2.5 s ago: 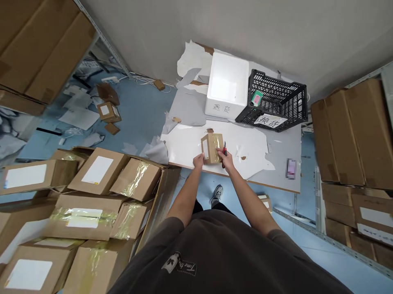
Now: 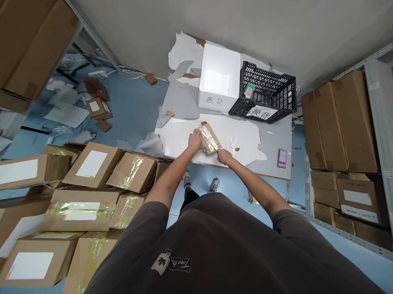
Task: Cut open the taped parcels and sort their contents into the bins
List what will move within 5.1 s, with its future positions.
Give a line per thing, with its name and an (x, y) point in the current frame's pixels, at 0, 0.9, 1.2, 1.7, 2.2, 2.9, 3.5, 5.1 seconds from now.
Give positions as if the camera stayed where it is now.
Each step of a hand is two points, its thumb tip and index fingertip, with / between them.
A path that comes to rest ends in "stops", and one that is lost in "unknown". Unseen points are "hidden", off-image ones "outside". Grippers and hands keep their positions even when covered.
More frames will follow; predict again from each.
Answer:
small taped cardboard box: (209, 139) (200, 135) (198, 137) (198, 137) (198, 137) (199, 138) stops
red and black utility knife: hidden (221, 140) (218, 140) (223, 150) (223, 150) (223, 146) (220, 145) (222, 142)
left hand: (207, 149)/(202, 131) (206, 144)/(208, 139) (204, 147)/(207, 141) (204, 150)/(207, 141) (204, 150)/(208, 140) (206, 144)/(206, 132) (207, 141)/(206, 131) (200, 147)/(207, 142)
right hand: (217, 158)/(217, 156) (212, 138)/(218, 135) (211, 138)/(217, 135) (216, 142)/(216, 144) (216, 146)/(216, 148) (219, 144)/(218, 146) (217, 146)/(217, 145) (210, 137)/(219, 137)

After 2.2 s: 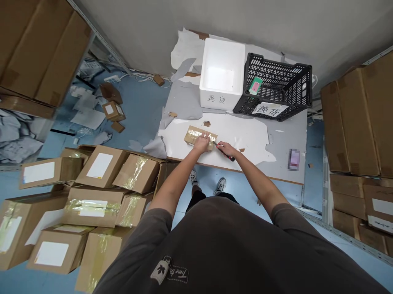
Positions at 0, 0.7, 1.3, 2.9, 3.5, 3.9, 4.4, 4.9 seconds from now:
small taped cardboard box: (200, 138) (201, 139) (200, 141) (203, 140) (201, 144) stops
red and black utility knife: (225, 152) (225, 148) (223, 146) (224, 143) (221, 142) (226, 149) (223, 150) (228, 159)
left hand: (207, 151)/(210, 141) (209, 145)/(208, 132) (209, 142)/(208, 132) (201, 149)/(209, 143) (205, 151)/(207, 142) (204, 152)/(209, 143) stops
right hand: (218, 147)/(218, 150) (221, 145)/(221, 148) (219, 147)/(219, 146) (212, 137)/(222, 138) (211, 138)/(219, 138) (218, 140)/(219, 145) (217, 151)/(221, 151) (215, 157)/(221, 157)

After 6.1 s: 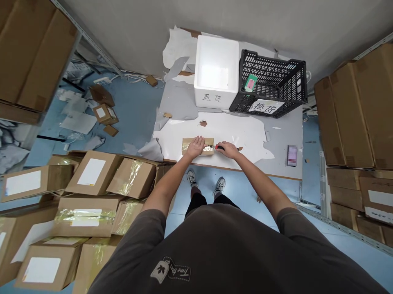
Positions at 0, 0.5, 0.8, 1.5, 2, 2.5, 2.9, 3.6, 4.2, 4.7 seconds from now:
small taped cardboard box: (198, 146) (198, 147) (198, 149) (199, 148) (198, 137) (195, 138) (198, 139) (200, 137) (200, 138) (204, 136)
red and black utility knife: (220, 148) (221, 146) (238, 150) (246, 150) stops
left hand: (207, 145)/(206, 139) (207, 145)/(206, 141) (207, 147)/(205, 142) (207, 143)/(203, 138) (186, 130)/(187, 124) (194, 142)/(196, 145) (197, 158)/(197, 148) (200, 156)/(198, 156) (201, 155)/(198, 155) (204, 154)/(203, 155)
right hand: (218, 149)/(217, 148) (219, 148)/(218, 146) (238, 142)/(237, 147) (225, 146)/(228, 147) unknown

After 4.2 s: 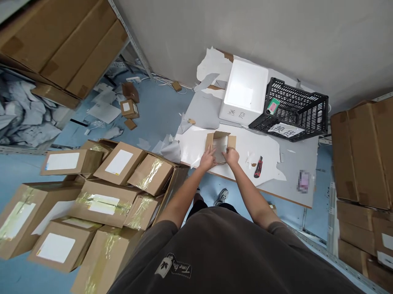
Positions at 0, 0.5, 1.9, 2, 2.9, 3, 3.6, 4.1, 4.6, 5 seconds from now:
small taped cardboard box: (220, 148) (224, 147) (190, 142) stops
green and yellow book: hidden (223, 145) (230, 154) (231, 152) (231, 152) (231, 152) (229, 153) (230, 152) (240, 144) (251, 138)
translucent white wrapping sheet: (220, 149) (224, 148) (230, 155) (230, 153) (247, 157) (251, 157) (275, 153) stops
left hand: (216, 164)/(214, 163) (219, 163)/(219, 163) (216, 160)/(215, 156) (222, 162)/(221, 157) (228, 150)/(226, 152) (216, 142)/(218, 146) (223, 151)/(221, 150) (224, 152)/(223, 151) (233, 148)/(229, 140) (239, 144)/(238, 131)
right hand: (223, 152)/(226, 150) (224, 151)/(227, 150) (226, 156)/(232, 152) (222, 157)/(227, 153) (249, 162)/(249, 163) (251, 164)/(252, 164) (235, 156)/(235, 157) (234, 153)/(236, 155) (248, 151)/(251, 147) (265, 150)/(267, 140)

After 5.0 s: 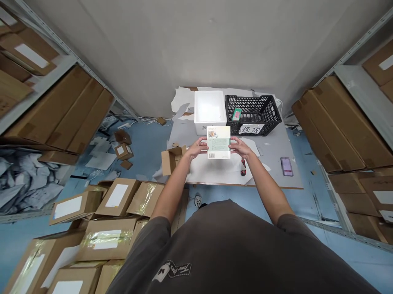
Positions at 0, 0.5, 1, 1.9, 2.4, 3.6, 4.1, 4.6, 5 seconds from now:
small taped cardboard box: (174, 160) (174, 160) (174, 160) (174, 160) (174, 160) (174, 160) (174, 160) (174, 160) (183, 163)
green and yellow book: (219, 142) (220, 138) (214, 142) (215, 124) (209, 105) (207, 116) stops
translucent white wrapping sheet: (250, 148) (250, 148) (250, 148) (250, 148) (250, 148) (227, 161) (226, 163) (184, 155) (180, 163)
left hand: (210, 149)/(208, 140) (227, 156)/(221, 138) (210, 157)/(209, 141) (201, 132)/(202, 120) (200, 106)/(197, 100) (218, 165)/(219, 158) (218, 165)/(220, 164) (187, 163)/(188, 156) (175, 178)/(178, 172)
right hand: (228, 147)/(229, 140) (221, 147)/(225, 140) (227, 148)/(229, 141) (220, 128)/(223, 123) (216, 101)/(218, 99) (233, 159)/(236, 157) (234, 162)/(233, 162) (184, 157)/(187, 155) (183, 166)/(182, 160)

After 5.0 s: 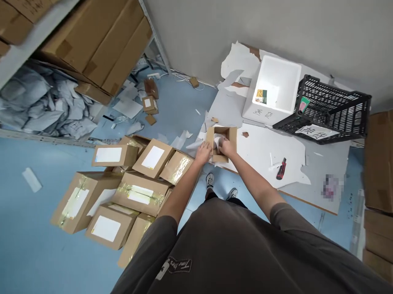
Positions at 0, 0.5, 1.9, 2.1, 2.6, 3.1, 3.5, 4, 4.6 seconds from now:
small taped cardboard box: (222, 144) (224, 146) outside outside hidden hidden hidden hidden hidden
translucent white wrapping sheet: (217, 143) (223, 144) outside outside hidden hidden hidden hidden hidden
left hand: (210, 158)/(213, 152) (218, 161)/(221, 154) (368, 288)/(386, 293) (371, 275)/(384, 272) (332, 209)/(342, 197) (194, 206)/(184, 193) (182, 201)/(170, 188) (196, 177)/(179, 162) (195, 180)/(177, 163)
right hand: (220, 147)/(220, 140) (227, 161)/(227, 154) outside outside (359, 221)/(376, 211) (226, 193)/(223, 175) (195, 190)/(184, 173) (200, 173)/(181, 160) (199, 173)/(174, 163)

